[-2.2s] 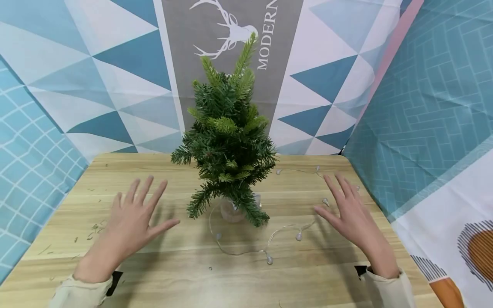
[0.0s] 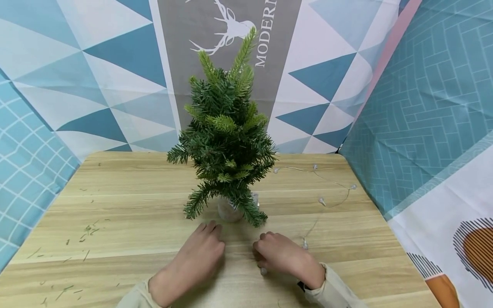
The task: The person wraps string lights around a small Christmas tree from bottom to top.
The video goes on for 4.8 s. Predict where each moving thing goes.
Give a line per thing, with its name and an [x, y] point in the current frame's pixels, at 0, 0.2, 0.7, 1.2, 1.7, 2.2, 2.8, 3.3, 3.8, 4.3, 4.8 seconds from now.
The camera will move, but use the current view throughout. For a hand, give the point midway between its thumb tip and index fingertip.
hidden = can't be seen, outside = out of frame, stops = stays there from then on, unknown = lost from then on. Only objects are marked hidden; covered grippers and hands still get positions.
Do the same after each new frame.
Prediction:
string lights with clear globe bulbs: [303, 243] [307, 242] [291, 236] [298, 239] [297, 209] [292, 177] [293, 175] [288, 166] [283, 162] [280, 163] [277, 146]
left hand: [206, 252] [212, 252] [213, 240] [217, 242] [224, 233] [233, 219] [232, 216] [233, 216] [232, 217] [233, 219] [232, 221]
right hand: [257, 264] [261, 265] [284, 246] [302, 244] [305, 210] [301, 171] [299, 159] [295, 152] [290, 132] [293, 120] [278, 120]

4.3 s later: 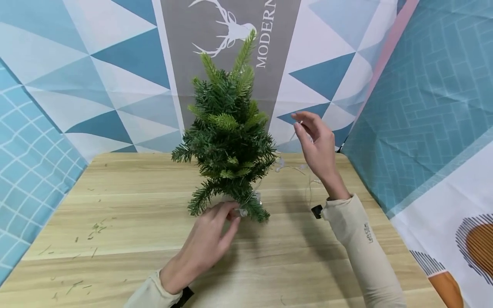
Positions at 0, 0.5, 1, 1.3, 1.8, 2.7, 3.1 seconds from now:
string lights with clear globe bulbs: [281, 161] [278, 144] [288, 166] [297, 144] [309, 129] [302, 108] [272, 73]
left hand: [235, 215] [235, 217] [236, 220] [235, 219] [236, 224] [150, 114] [164, 41]
right hand: [292, 119] [279, 119] [312, 110] [328, 100] [333, 80] [309, 32] [281, 10]

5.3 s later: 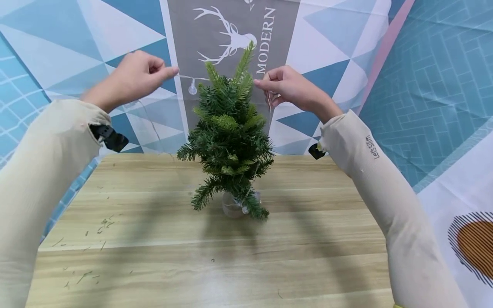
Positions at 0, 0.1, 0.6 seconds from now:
left hand: [158, 74] [155, 79] [146, 88]

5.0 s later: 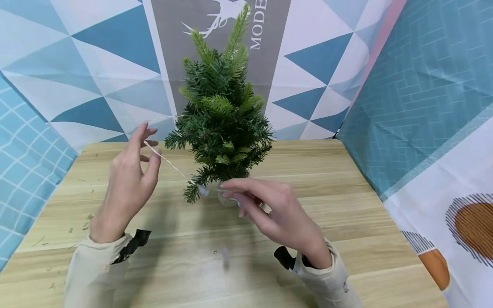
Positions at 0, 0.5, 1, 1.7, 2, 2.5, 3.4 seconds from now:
string lights with clear globe bulbs: [202, 188] [198, 174] [222, 178] [250, 166] [252, 168] [258, 157] [257, 148]
left hand: [146, 135] [153, 127] [160, 158] [180, 170] [186, 171] [186, 176] [194, 184]
right hand: [224, 196] [223, 205] [253, 183] [299, 148] [320, 140] [318, 107] [265, 94]

